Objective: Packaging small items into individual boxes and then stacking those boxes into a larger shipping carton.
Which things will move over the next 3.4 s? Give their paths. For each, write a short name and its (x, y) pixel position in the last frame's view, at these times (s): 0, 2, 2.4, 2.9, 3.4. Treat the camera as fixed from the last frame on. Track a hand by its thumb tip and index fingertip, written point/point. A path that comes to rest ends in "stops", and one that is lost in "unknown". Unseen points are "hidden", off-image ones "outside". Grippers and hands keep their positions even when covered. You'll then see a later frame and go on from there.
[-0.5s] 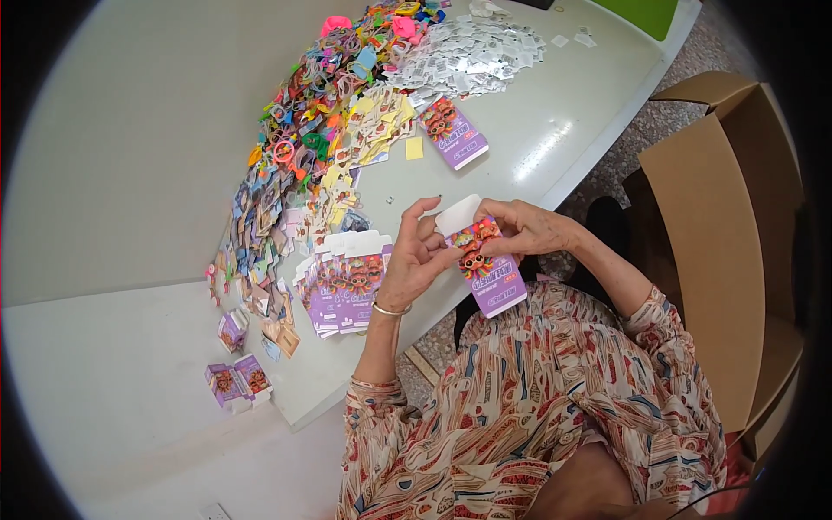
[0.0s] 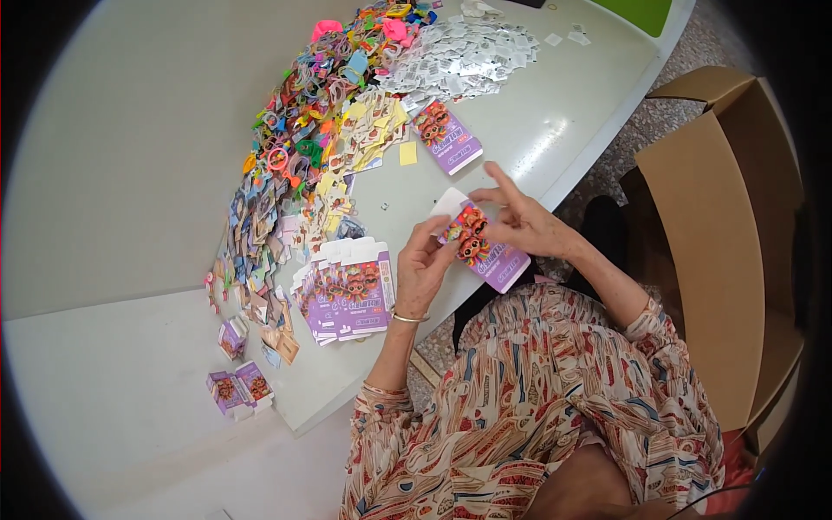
purple printed toy box: (484, 248) (484, 248) (480, 235) (427, 126) (427, 126)
left hand: (459, 248)/(451, 217) (462, 245)/(459, 218) (453, 235)/(454, 224) (390, 179)/(387, 168) (382, 303)/(348, 257)
right hand: (484, 236)/(481, 184) (477, 273)/(480, 204) (475, 264)/(481, 195) (481, 234)/(505, 167) (469, 258)/(470, 217)

